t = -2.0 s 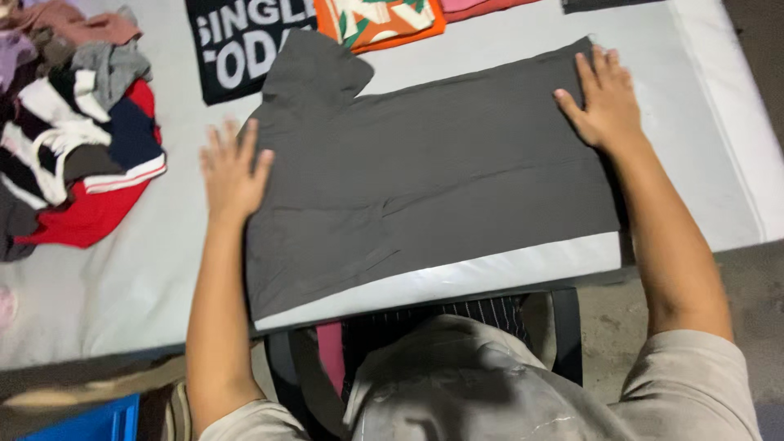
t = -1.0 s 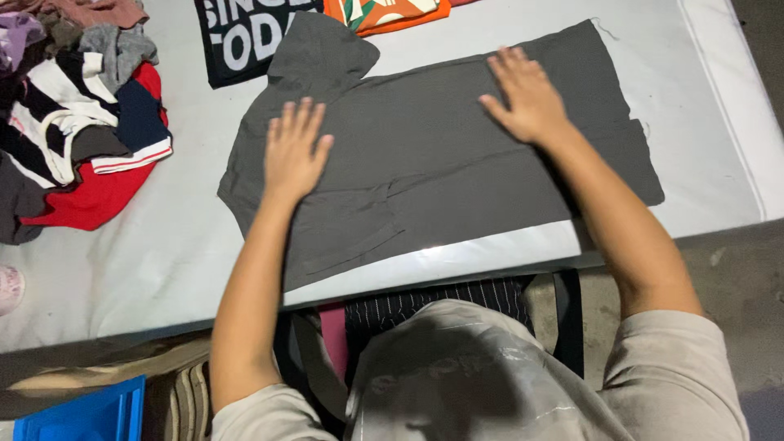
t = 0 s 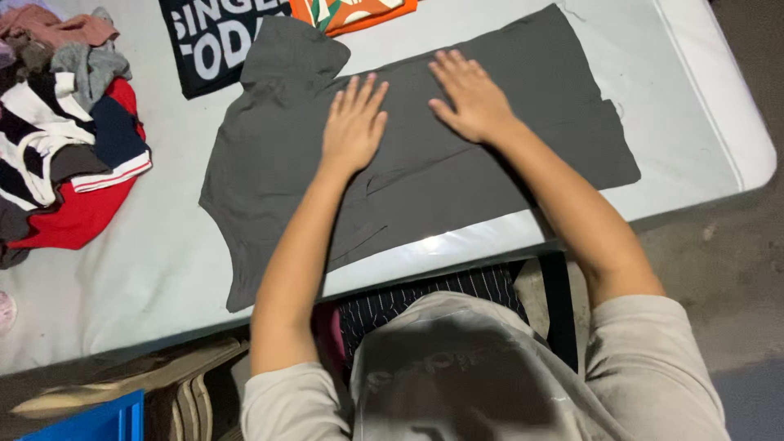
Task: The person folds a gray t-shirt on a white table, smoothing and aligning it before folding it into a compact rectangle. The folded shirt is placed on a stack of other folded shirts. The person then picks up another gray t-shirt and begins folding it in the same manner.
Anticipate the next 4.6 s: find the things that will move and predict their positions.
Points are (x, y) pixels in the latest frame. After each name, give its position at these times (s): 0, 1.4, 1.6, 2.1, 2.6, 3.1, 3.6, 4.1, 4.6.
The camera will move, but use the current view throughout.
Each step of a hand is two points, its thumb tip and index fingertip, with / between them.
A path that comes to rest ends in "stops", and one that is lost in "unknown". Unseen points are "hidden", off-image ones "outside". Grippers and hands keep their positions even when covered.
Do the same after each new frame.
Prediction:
dark gray t-shirt: (414, 154) (411, 149) (418, 158) (424, 156) (425, 156) (419, 163) (431, 164) stops
left hand: (384, 115)/(382, 83) (233, 98)/(216, 90) (258, 108)/(241, 103) (229, 129)/(212, 103) (256, 190)/(240, 165) (249, 177)/(246, 179) (285, 191)/(273, 180) (278, 178)/(267, 167) (303, 211)/(282, 185)
right hand: (433, 105)/(435, 63) (572, 37)/(559, 8) (569, 34)/(561, 23) (616, 33)/(617, 26) (612, 76)/(607, 65) (572, 86)/(560, 76) (352, 129)/(370, 138) (346, 126)/(358, 127) (362, 139)/(374, 133)

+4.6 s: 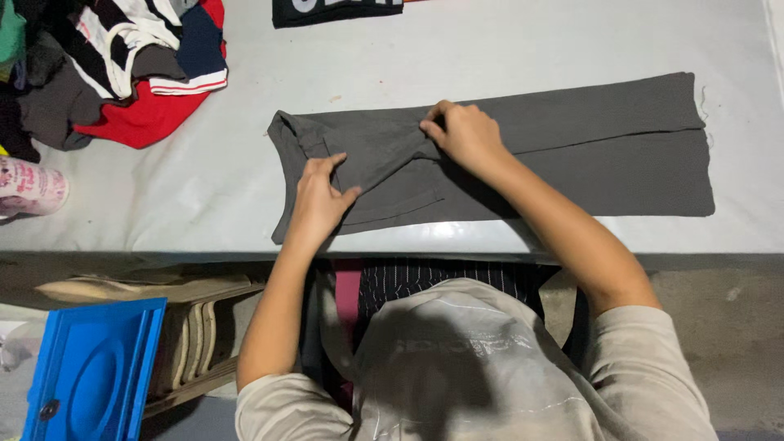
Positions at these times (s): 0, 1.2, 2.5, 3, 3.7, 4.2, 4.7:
dark gray t-shirt: (492, 157) (498, 157) (490, 164) (476, 170) (474, 168) (477, 170) (486, 178)
left hand: (350, 181)/(336, 150) (347, 193)/(338, 180) (350, 161)/(344, 136) (410, 190)/(418, 148) (387, 164)/(392, 150) (348, 137)/(349, 121) (360, 154)/(344, 124)
right hand: (425, 121)/(437, 118) (406, 165)/(387, 151) (454, 123)/(453, 113) (470, 187)/(463, 142) (650, 133)/(648, 125) (656, 74)/(662, 68) (612, 93)/(628, 86)

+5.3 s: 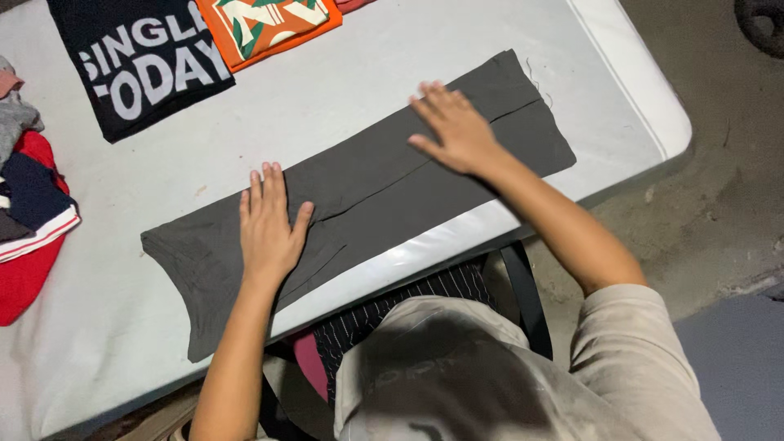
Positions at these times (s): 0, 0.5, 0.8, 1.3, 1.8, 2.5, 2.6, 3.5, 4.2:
dark gray t-shirt: (365, 194) (365, 194) (365, 194) (349, 191) (355, 185) (360, 194) (360, 194) (367, 161) (357, 145)
left hand: (307, 201)/(276, 165) (210, 241)/(172, 221) (274, 200)/(251, 175) (225, 226)/(189, 204) (226, 224)/(191, 203) (313, 202)/(285, 166) (297, 209)/(272, 174) (182, 151)/(177, 180) (323, 144)/(290, 103)
right hand: (411, 139)/(412, 94) (491, 80)/(510, 42) (412, 140)/(407, 107) (494, 39)/(496, 38) (491, 44)/(507, 52) (350, 176)/(338, 133) (368, 166)/(357, 126) (481, 51)/(497, 43) (330, 152)/(319, 118)

